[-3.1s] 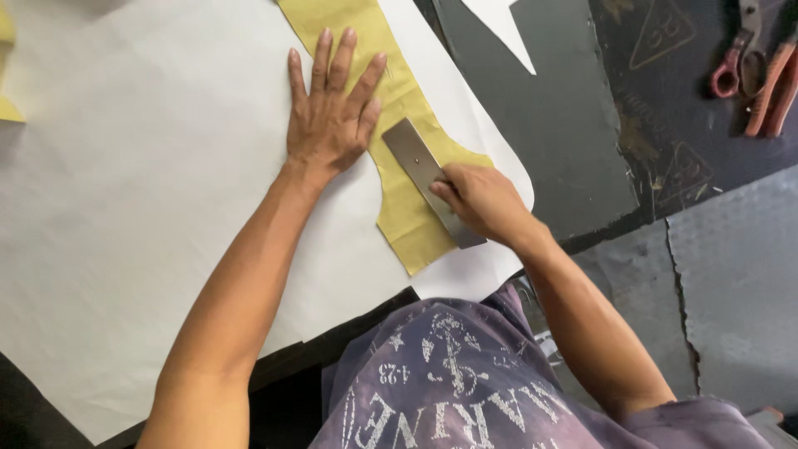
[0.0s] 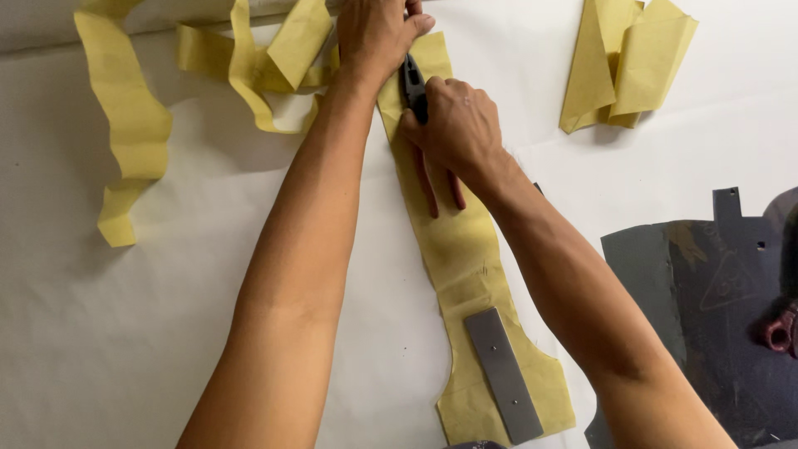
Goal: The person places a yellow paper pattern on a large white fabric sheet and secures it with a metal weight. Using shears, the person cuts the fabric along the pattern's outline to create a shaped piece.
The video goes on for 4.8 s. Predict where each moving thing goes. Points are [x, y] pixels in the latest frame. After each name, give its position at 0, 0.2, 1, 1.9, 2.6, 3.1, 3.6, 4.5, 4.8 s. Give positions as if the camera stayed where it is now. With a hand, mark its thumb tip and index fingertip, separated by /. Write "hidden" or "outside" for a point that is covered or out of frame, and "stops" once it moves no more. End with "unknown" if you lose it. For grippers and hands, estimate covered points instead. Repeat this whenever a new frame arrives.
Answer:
red-handled pliers: [428, 135] [426, 129] [423, 136] [384, 120] hidden hidden hidden hidden hidden
red-handled shears: [784, 327] [784, 327] [784, 327] [784, 327] hidden hidden hidden [764, 250] [780, 312]
long yellow paper pattern: [458, 249] [458, 247] [465, 251] [491, 305] stops
left hand: [446, 9]/[422, 9] outside [408, 44]/[392, 38] [379, 212]/[371, 195] [419, 425]/[430, 399] [445, 441]/[464, 429] outside/[467, 446] [529, 398]/[532, 360] [531, 398]/[535, 367]
right hand: [410, 115]/[437, 113] [410, 109]/[436, 109] [409, 115]/[433, 115] [641, 319]/[621, 283] outside unknown

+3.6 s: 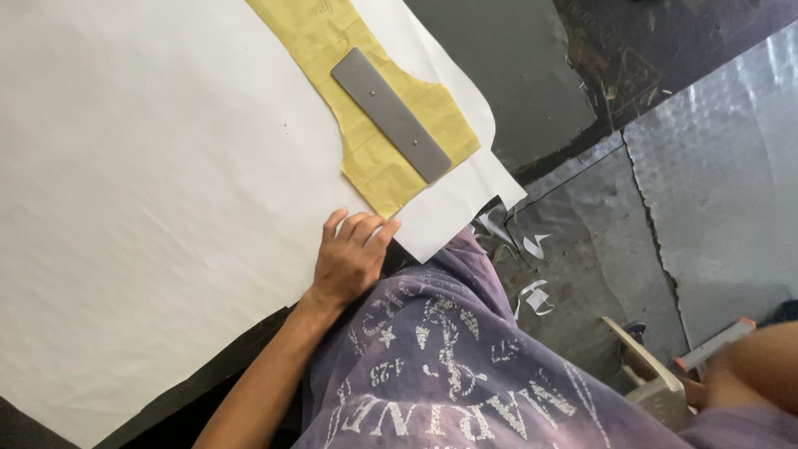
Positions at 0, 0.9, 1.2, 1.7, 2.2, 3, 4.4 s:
red-handled shears: hidden outside outside [539, 180] [544, 190] [576, 116] [568, 9]
left hand: [384, 239]/[395, 222] [442, 163]/[431, 125] [442, 161]/[436, 130] [447, 161]/[452, 143] [447, 164]/[453, 148] [494, 208]/[481, 184] [369, 200]/[353, 216]
right hand: [744, 88]/[749, 63] outside [658, 31]/[648, 21] [544, 225]/[530, 200] [554, 230]/[544, 209] [627, 131]/[583, 113] [592, 54]/[598, 21]

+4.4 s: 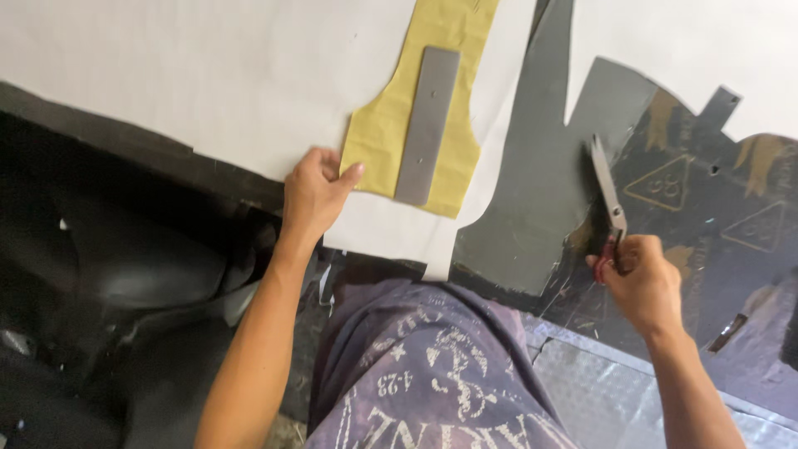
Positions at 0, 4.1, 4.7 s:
left hand: [361, 167]/[336, 164] [353, 205]/[328, 200] [424, 198]/[453, 179]
right hand: [599, 261]/[624, 246] [644, 105]/[665, 75] [603, 266]/[621, 249]

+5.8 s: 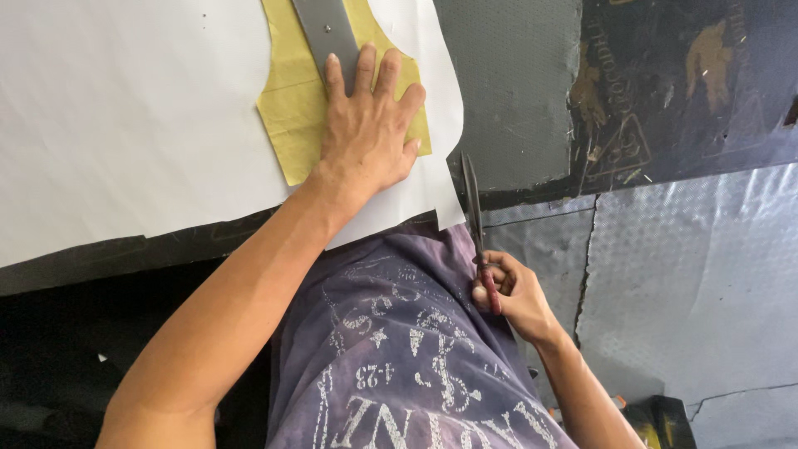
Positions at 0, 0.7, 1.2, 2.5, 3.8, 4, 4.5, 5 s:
red-handled shears: [479, 243] [462, 235] [493, 255] [571, 195] [487, 248] [463, 246] stops
left hand: [415, 143]/[412, 94] [416, 143]/[412, 93] [428, 154]/[414, 89] [457, 236]/[465, 223] [423, 222]/[415, 207] [413, 160]/[419, 147] [419, 171]/[431, 146] [425, 172]/[434, 148]
right hand: [475, 293]/[476, 260] [458, 285]/[463, 254] [495, 309]/[496, 275] [610, 229]/[596, 198] [500, 299]/[499, 264] [466, 301]/[467, 264] [460, 296]/[467, 262] [462, 293]/[466, 261]

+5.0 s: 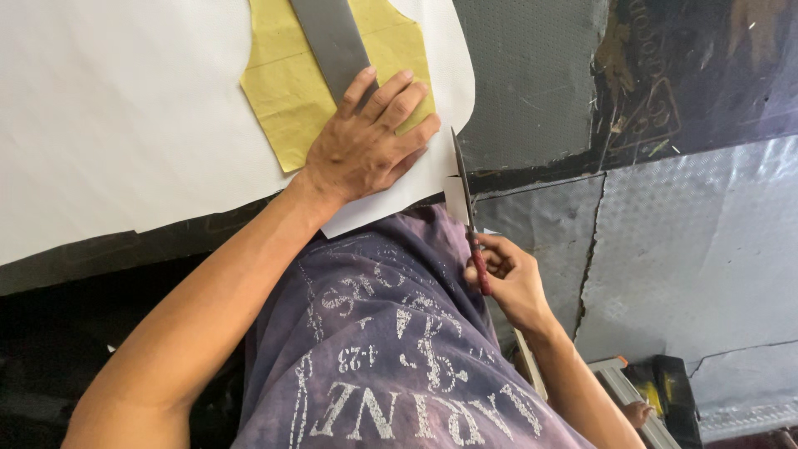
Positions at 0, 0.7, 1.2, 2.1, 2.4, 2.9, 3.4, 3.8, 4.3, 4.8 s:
red-handled shears: [471, 220] [466, 198] [464, 180] [458, 158] [456, 140] [458, 127] [458, 127] [487, 133] [490, 137] [496, 115]
left hand: [426, 146]/[435, 119] [429, 143]/[436, 113] [428, 144]/[434, 113] [426, 146]/[434, 113] [426, 147]/[435, 113] [426, 147]/[434, 113] [430, 153]/[440, 111] [409, 102]/[407, 41] [409, 109]/[411, 42] [411, 105]/[415, 36]
right hand: [467, 272]/[471, 238] [460, 252]/[467, 219] [459, 239]/[467, 205] [453, 221]/[458, 190] [454, 206]/[458, 174] [454, 192]/[458, 164] [456, 192]/[460, 166] [513, 195]/[493, 170] [516, 188]/[497, 166] [527, 173]/[504, 146]

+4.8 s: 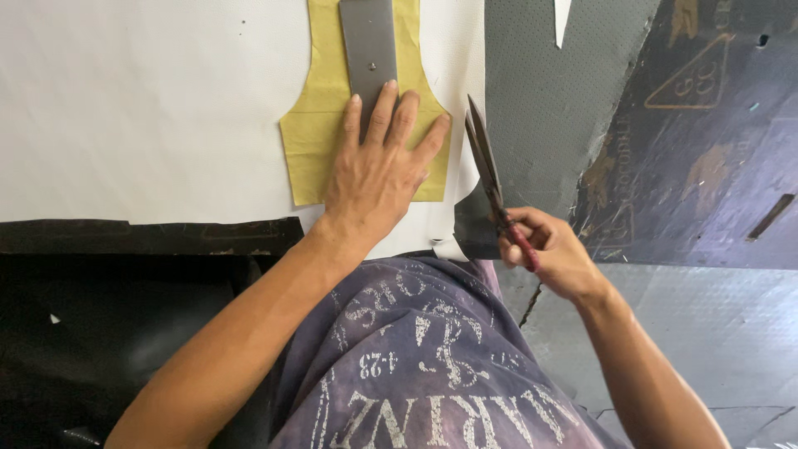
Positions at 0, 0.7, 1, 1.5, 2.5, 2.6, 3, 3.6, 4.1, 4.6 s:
red-handled shears: [495, 193] [533, 169] [532, 167] [531, 168] [524, 168] [519, 167] [509, 163] [491, 163] [476, 162] [466, 154]
right hand: [509, 254]/[495, 218] [563, 220]/[549, 194] [567, 224]/[549, 192] [563, 220]/[547, 194] [550, 225]/[543, 193] [544, 225]/[533, 191] [535, 222]/[526, 187] [512, 225]/[506, 192] [484, 224]/[480, 196] [467, 221]/[464, 194]

